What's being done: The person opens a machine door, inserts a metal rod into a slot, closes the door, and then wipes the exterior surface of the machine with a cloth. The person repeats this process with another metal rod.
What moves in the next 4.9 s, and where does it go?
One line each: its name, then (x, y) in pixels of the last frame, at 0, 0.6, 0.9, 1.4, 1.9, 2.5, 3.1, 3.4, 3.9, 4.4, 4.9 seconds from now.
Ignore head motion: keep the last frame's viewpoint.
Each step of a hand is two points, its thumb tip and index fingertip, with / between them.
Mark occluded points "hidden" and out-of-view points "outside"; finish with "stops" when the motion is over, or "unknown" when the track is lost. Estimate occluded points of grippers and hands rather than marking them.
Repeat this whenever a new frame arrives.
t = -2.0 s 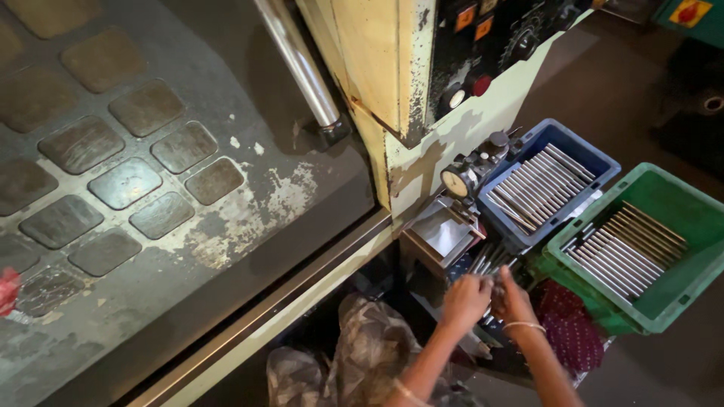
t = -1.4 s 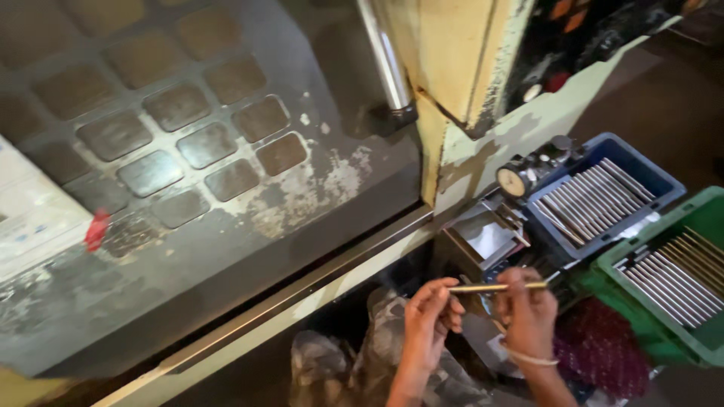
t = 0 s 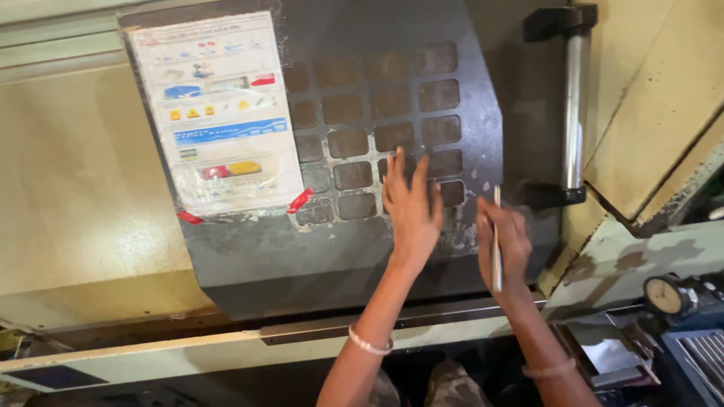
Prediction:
steel rod: (497, 239) (464, 202) (463, 204) (462, 204) (463, 206) stops
right hand: (483, 216)/(483, 201) (454, 188)/(458, 169) (453, 189)/(458, 170) (452, 189)/(456, 170) (454, 189)/(457, 170) (456, 190)/(458, 171) stops

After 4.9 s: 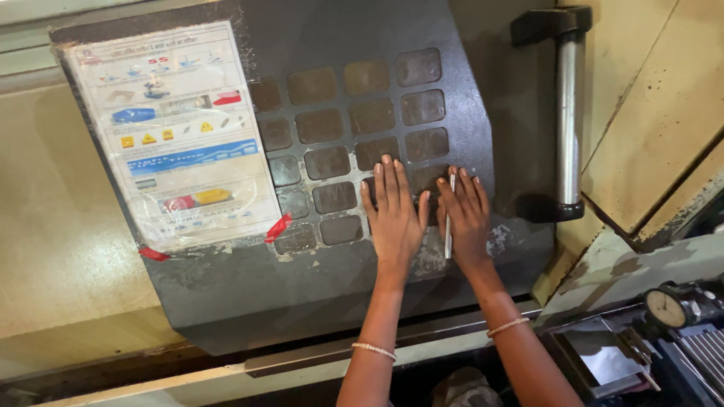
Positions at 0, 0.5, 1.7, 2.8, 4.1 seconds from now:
left hand: (426, 192)/(395, 164) (425, 192)/(392, 164) (427, 195)/(402, 163) (428, 195)/(407, 162) (430, 195)/(409, 161)

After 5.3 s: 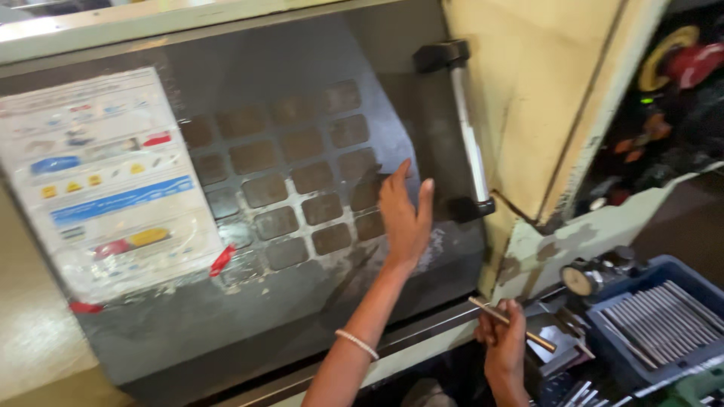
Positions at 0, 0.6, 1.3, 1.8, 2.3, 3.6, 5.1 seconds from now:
grey sliding machine door with handle: (288, 184) (289, 184) (257, 191) (204, 208) (163, 223) (177, 230) (180, 233)
steel rod: (511, 323) (545, 334) (535, 309) (561, 267) (515, 200) (412, 195) (408, 183)
steel rod: hidden hidden hidden hidden (393, 180) (399, 187) (418, 198)
left hand: (430, 188)/(406, 165) (488, 162)/(478, 166) (443, 167)/(438, 180) (381, 188)/(372, 208) (329, 170)/(305, 182) (349, 175)/(332, 195) (358, 178)/(337, 204)
right hand: (514, 300)/(498, 312) (526, 313)/(523, 325) (510, 295)/(506, 305) (519, 266)/(520, 277) (457, 197)/(459, 207) (392, 168)/(380, 174) (391, 189)/(394, 187)

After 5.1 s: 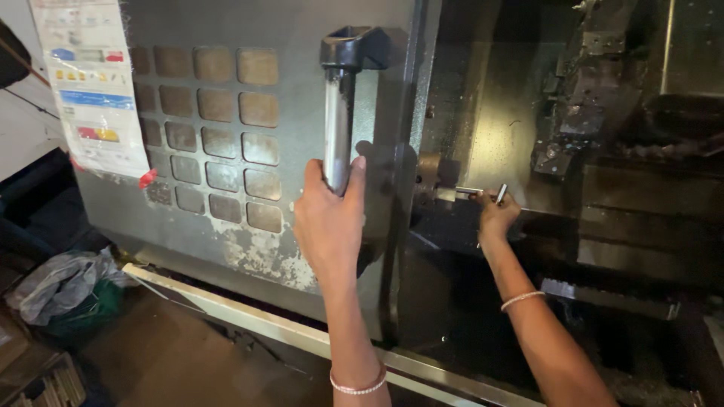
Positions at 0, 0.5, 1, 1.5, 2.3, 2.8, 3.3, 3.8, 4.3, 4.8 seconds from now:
grey sliding machine door with handle: (200, 140) (198, 140) (209, 133) (220, 122) (250, 121) (369, 139) (496, 157) (525, 164) stops
steel rod: (493, 213) (492, 208) (483, 222) (539, 298) (677, 405) outside outside outside outside outside
left hand: (359, 159)/(335, 177) (354, 160)/(330, 179) (354, 148)/(334, 167) (362, 181)/(356, 188) (412, 178)/(401, 184) (629, 220)/(598, 220) outside outside outside outside
right hand: (479, 186)/(483, 186) (475, 186)/(479, 185) (478, 187)/(480, 190) (537, 258)/(535, 255) (638, 341)/(647, 357) outside outside outside outside outside

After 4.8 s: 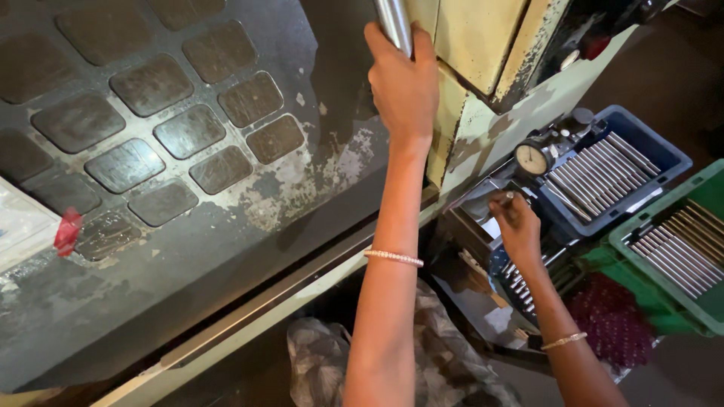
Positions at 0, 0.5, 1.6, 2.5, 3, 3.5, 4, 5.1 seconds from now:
steel rod: (505, 201) (505, 206) (514, 191) (516, 190) (506, 205) (513, 192) stops
left hand: (417, 26)/(389, 27) (422, 25)/(398, 32) stops
right hand: (492, 206)/(494, 202) (489, 215)/(491, 208) (500, 204)/(505, 198) (502, 201)/(504, 194) (488, 220)/(490, 212) (497, 206)/(501, 199) (500, 198)/(503, 193) (500, 200)/(503, 194)

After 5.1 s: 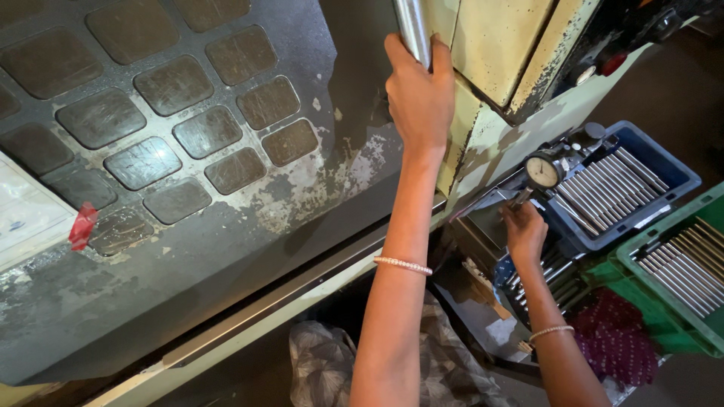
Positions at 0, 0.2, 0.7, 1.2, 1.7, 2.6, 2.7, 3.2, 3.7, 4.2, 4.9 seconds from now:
steel rod: (521, 199) (521, 198) (520, 198) (558, 210) (544, 213) (403, 302) (386, 325) (394, 284) (388, 315) (392, 322) (399, 319)
small flat metal gauge: hidden hidden hidden hidden hidden hidden hidden (385, 312) (381, 343) (385, 341) (386, 350)
left hand: (437, 39)/(415, 44) (436, 39)/(414, 46) (434, 39)/(413, 46) (437, 55)/(404, 47) (436, 103)/(393, 64) (375, 288)/(389, 279) (362, 300)/(381, 294) (364, 309)/(380, 317) (363, 313)/(378, 322) (366, 316)/(383, 328) (380, 313)/(393, 309)
right hand: (504, 210)/(508, 204) (502, 209)/(508, 204) (503, 209)/(507, 204) (545, 219)/(540, 215) (530, 208)/(541, 221) (406, 308)/(406, 291) (388, 326)/(386, 306) (386, 298)/(385, 299) (406, 318)/(397, 305) (409, 329)/(399, 309) (415, 335)/(410, 320)

